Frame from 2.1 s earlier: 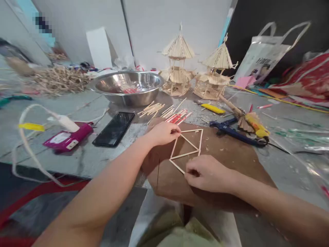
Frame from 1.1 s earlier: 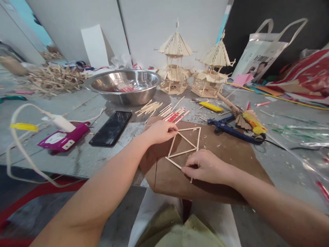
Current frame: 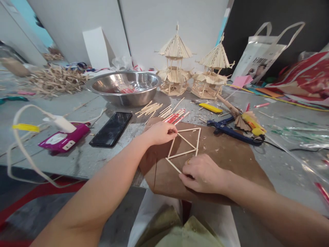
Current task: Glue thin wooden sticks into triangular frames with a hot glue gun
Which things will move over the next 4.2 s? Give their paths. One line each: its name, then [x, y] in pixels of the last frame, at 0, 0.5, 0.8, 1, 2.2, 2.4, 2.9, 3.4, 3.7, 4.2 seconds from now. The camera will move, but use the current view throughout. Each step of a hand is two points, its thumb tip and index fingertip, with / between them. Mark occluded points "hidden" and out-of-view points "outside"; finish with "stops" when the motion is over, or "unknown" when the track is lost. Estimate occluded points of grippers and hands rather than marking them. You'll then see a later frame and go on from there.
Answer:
thin wooden stick: [175, 167] [175, 169] [176, 169] [175, 168] [172, 171] [172, 170] [188, 153] [196, 130] [195, 130] [192, 146]
left hand: [176, 136]/[176, 136] [176, 136]/[176, 135] [176, 136]/[176, 136] [176, 136]/[176, 135] [174, 134]/[175, 134] [174, 134]/[175, 133] [174, 134]/[175, 133] [175, 134]/[173, 136] [174, 135]/[172, 137] [176, 138]/[169, 140]
right hand: [183, 176]/[191, 179] [184, 177]/[190, 182] [184, 177]/[191, 180] [182, 175]/[188, 176] [183, 176]/[186, 179] [183, 176]/[185, 177] [191, 159]/[193, 161] [200, 139]/[200, 137] [201, 137]/[201, 136] [193, 147]/[193, 147]

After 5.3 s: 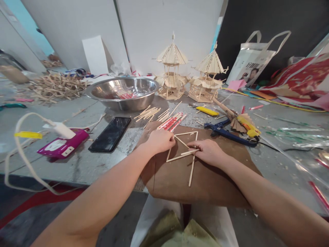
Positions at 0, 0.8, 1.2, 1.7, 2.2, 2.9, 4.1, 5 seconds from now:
thin wooden stick: [190, 152] [200, 136] [201, 138] [191, 155] [190, 155] [195, 133] [197, 129] [202, 131]
left hand: [173, 140]/[169, 144] [171, 133]/[168, 138] [171, 133]/[168, 137] [176, 141]/[167, 145] [173, 143]/[167, 147] [172, 139]/[168, 143] [170, 135]/[169, 137] [168, 137]/[175, 136]
right hand: [191, 150]/[187, 147] [194, 140]/[195, 145] [193, 140]/[206, 147] [190, 154]/[186, 153] [188, 151]/[190, 155] [196, 137]/[195, 139] [199, 135]/[196, 134] [201, 133]/[200, 134]

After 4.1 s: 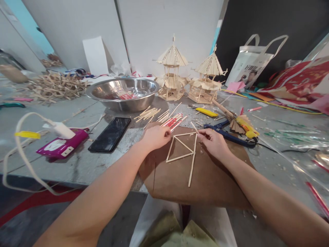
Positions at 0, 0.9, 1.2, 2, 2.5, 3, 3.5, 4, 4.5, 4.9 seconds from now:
thin wooden stick: [196, 130] [202, 132] [201, 133] [201, 134] [201, 134] [201, 134] stops

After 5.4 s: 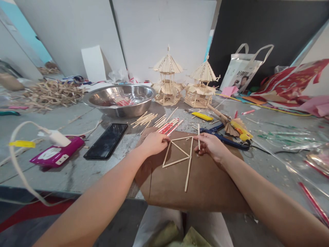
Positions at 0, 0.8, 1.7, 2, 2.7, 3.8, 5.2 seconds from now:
thin wooden stick: [199, 137] [200, 136] [199, 136] [193, 141] stops
left hand: [165, 142]/[171, 142] [165, 142]/[171, 142] [166, 141]/[170, 142] [166, 141]/[170, 142] [166, 142]/[169, 141] [170, 138]/[173, 133] [176, 145]/[174, 151]
right hand: [197, 137]/[196, 139] [199, 136]/[197, 138] [198, 137]/[194, 139] [192, 142]/[188, 145] stops

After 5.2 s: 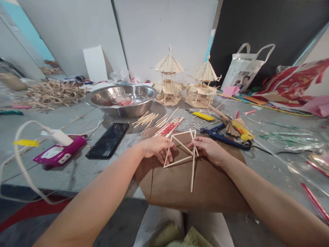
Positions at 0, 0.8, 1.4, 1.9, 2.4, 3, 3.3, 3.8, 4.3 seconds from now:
triangular wooden stick frame: [182, 146] [182, 144] [183, 146] [184, 146] [184, 146] [183, 144] [183, 142] stops
thin wooden stick: [194, 143] [194, 142] [194, 142] [194, 142] [194, 142] [194, 142] [194, 141] [197, 139] [200, 131]
left hand: [177, 145]/[175, 151] [177, 140]/[174, 147] [179, 147]/[178, 149] [176, 163]/[179, 157] [174, 168]/[180, 160] [178, 160]/[178, 154] [179, 154]/[179, 148] [177, 151]/[180, 142] [176, 150]/[179, 140]
right hand: [191, 143]/[191, 146] [192, 142]/[191, 146] [192, 142]/[192, 145] [192, 143]/[191, 147] [192, 143]/[191, 147] [192, 143]/[192, 147] [192, 141]/[191, 146] [195, 138]/[191, 141] [201, 135]/[200, 138]

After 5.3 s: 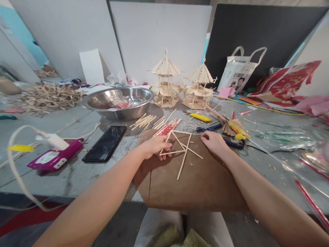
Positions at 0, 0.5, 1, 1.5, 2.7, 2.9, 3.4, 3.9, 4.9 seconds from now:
triangular wooden stick frame: [178, 142] [179, 142] [180, 144] [182, 147] [181, 148] [181, 148] [183, 148] stops
left hand: [174, 147]/[174, 141] [173, 149]/[176, 143] [175, 149]/[175, 148] [175, 150]/[171, 156] [166, 146]/[170, 148] [165, 146]/[170, 149] [167, 148]/[171, 149] [169, 150]/[173, 150] [172, 150]/[178, 149]
right hand: [204, 138]/[201, 139] [196, 140]/[195, 141] [188, 151]/[188, 150] [195, 151]/[191, 150] [187, 157]/[185, 156] [182, 158]/[183, 157] [178, 162]/[181, 161] [185, 163]/[186, 163] [185, 160]/[186, 162]

